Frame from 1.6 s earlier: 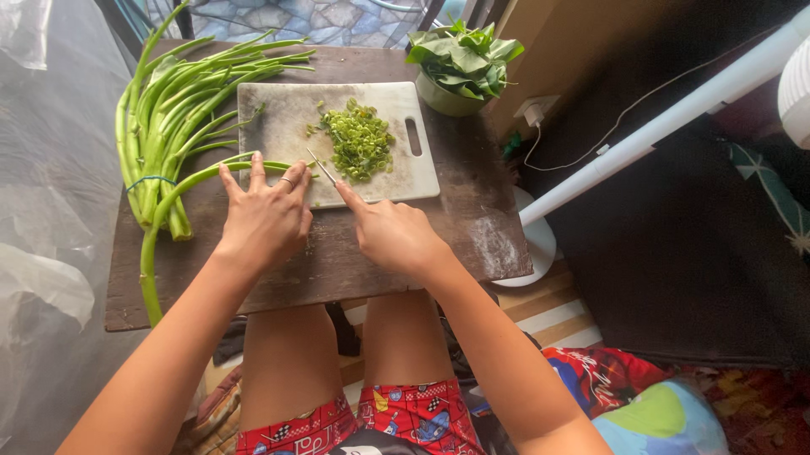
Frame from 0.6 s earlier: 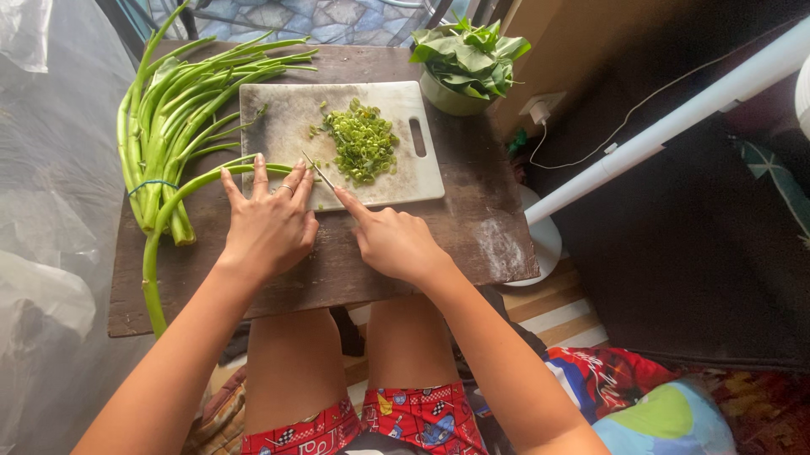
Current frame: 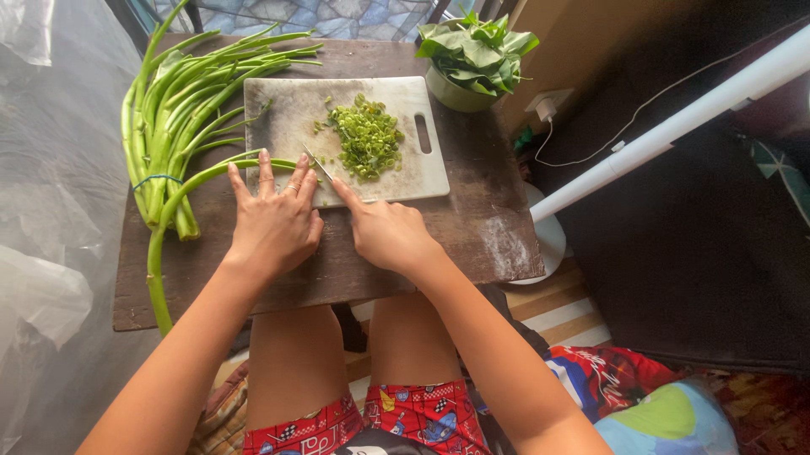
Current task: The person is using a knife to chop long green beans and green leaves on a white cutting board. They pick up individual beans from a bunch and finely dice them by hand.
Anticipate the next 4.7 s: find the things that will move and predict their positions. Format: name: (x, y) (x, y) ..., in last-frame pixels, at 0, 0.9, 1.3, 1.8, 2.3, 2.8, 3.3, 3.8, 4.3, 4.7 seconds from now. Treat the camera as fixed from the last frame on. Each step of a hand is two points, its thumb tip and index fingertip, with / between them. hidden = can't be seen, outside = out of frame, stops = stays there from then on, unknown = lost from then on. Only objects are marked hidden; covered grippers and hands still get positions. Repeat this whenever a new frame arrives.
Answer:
small kitchen knife: (328, 177) (322, 171) (331, 187) (323, 176) (333, 192) (332, 188) (356, 217) (349, 214) (350, 174) (346, 172)
single long green stalk: (167, 211) (165, 211) (165, 212) (169, 210) (168, 214) (170, 214) (171, 206) (171, 210) (170, 228) (170, 232)
left hand: (311, 215)/(307, 168) (310, 216)/(307, 170) (311, 215)/(305, 171) (310, 213)/(309, 174) (304, 216)/(308, 178) (301, 215)/(307, 175) (283, 187)/(304, 155) (286, 181)/(301, 146) (307, 190)/(321, 156) (313, 198)/(322, 160)
right hand: (360, 224)/(335, 179) (345, 213)/(326, 170) (359, 234)/(338, 187) (347, 220)/(329, 177) (361, 236)/(340, 189) (363, 231)/(338, 188) (397, 264)/(365, 217) (391, 257)/(357, 212) (376, 220)/(354, 174) (372, 216)/(351, 171)

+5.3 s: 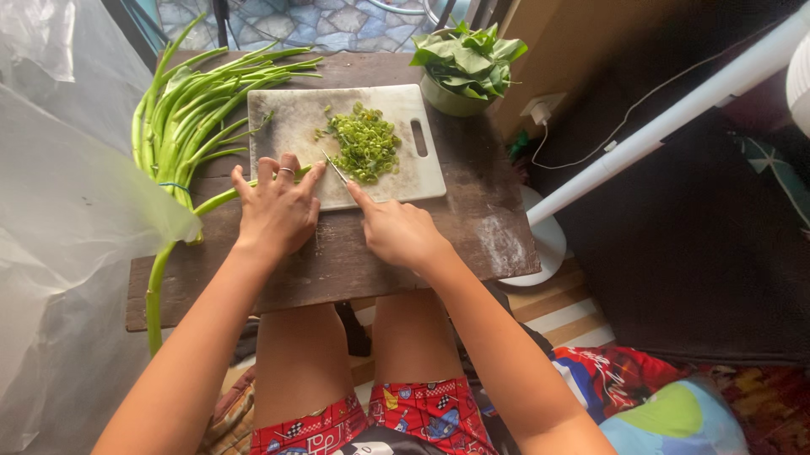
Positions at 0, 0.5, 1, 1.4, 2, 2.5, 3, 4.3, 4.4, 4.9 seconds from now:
small kitchen knife: (347, 181) (340, 179) (338, 185) (334, 176) (338, 189) (331, 177) (332, 188) (322, 170) (322, 168) (324, 184)
single long green stalk: (171, 241) (172, 237) (171, 238) (173, 239) (173, 246) (178, 243) (180, 246) (208, 265) stops
right hand: (372, 220)/(351, 181) (363, 221)/(346, 178) (359, 230)/(342, 185) (350, 221)/(342, 177) (356, 233)/(344, 190) (350, 222)/(338, 173) (346, 233)/(338, 187) (332, 213)/(328, 169) (332, 212)/(327, 167) (337, 230)/(332, 184)

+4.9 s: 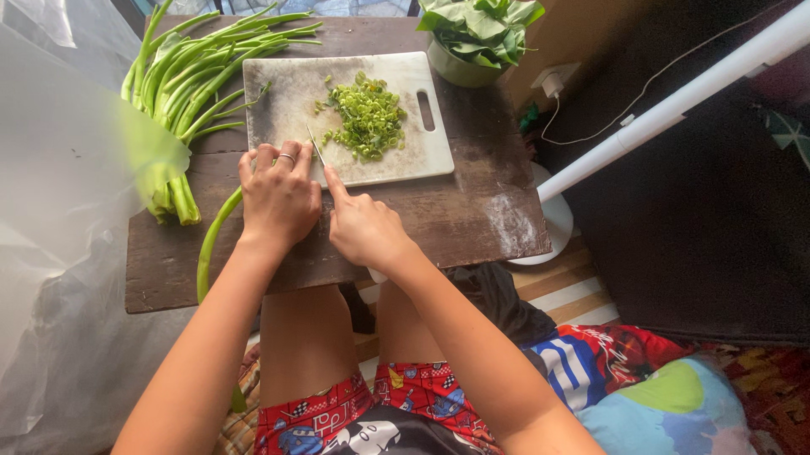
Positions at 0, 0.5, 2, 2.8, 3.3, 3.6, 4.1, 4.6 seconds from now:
left hand: (311, 181)/(306, 146) (308, 183)/(309, 154) (306, 185)/(307, 154) (303, 188)/(307, 160) stops
right hand: (338, 213)/(332, 165) (349, 208)/(334, 161) (351, 201)/(331, 158) (352, 201)/(329, 158) (364, 212)/(341, 163) (360, 212)/(337, 167) (358, 206)/(332, 161) (362, 214)/(336, 170)

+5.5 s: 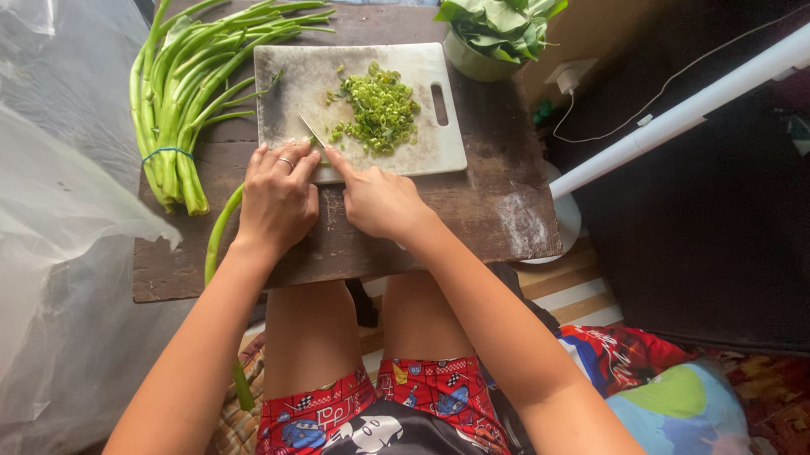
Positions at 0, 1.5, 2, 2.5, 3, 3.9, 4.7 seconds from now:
small kitchen knife: (324, 147) (333, 162) (341, 167) (344, 155) (332, 142) (326, 135) (334, 153)
single long green stalk: (211, 250) (212, 249) (210, 249) (238, 227) (242, 213) (241, 216) (261, 325)
left hand: (306, 180)/(315, 155) (304, 179)/(315, 153) (309, 167)/(316, 150) (311, 134)/(309, 130) (312, 134)/(311, 128) (310, 135)/(310, 129) (308, 133)/(292, 114)
right hand: (353, 192)/(327, 145) (359, 207)/(337, 160) (371, 212)/(347, 167) (366, 205)/(348, 154) (353, 189)/(339, 143) (344, 181)/(332, 135) (346, 198)/(340, 149)

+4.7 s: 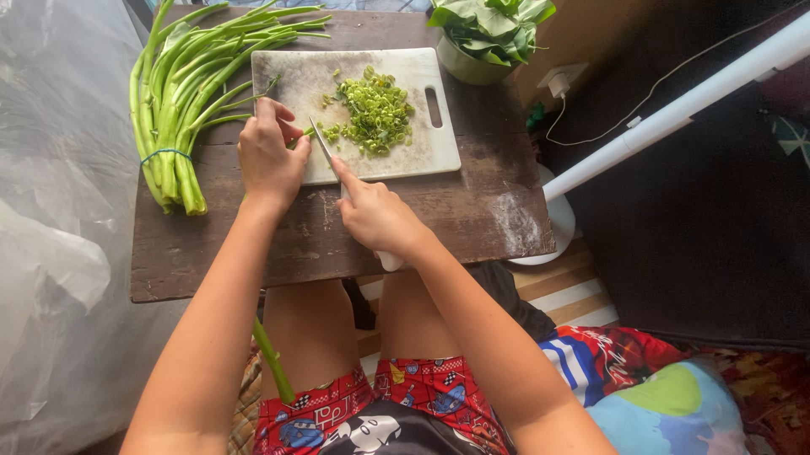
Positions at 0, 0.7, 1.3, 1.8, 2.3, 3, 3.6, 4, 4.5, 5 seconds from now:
single long green stalk: (257, 327) (254, 320) (253, 287) (255, 285) (260, 301) (262, 264) (239, 262) (260, 264) (275, 264) (277, 265)
left hand: (304, 138)/(288, 119) (300, 141)/(310, 133) (302, 137)/(303, 130) (300, 139)/(301, 132) (301, 139)/(300, 137) (292, 143)/(294, 141) (276, 156)/(290, 149) (285, 149)/(290, 144) (298, 147)/(298, 135) (300, 147)/(296, 139)

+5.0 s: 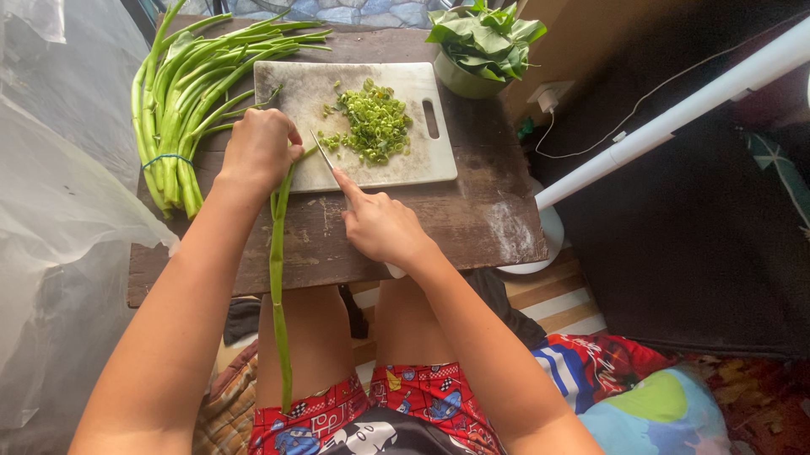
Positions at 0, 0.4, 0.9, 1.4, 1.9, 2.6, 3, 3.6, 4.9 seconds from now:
small kitchen knife: (332, 168) (331, 168) (324, 163) (328, 173) (322, 156) (320, 168) (315, 158) (320, 169) (319, 182)
right hand: (349, 214)/(336, 165) (349, 215)/(336, 166) (346, 206)/(331, 161) (352, 218)/(332, 169) (333, 199)/(327, 152) (338, 216)/(325, 167) (335, 205)/(323, 152) (332, 216)/(326, 166) (333, 229)/(326, 179)

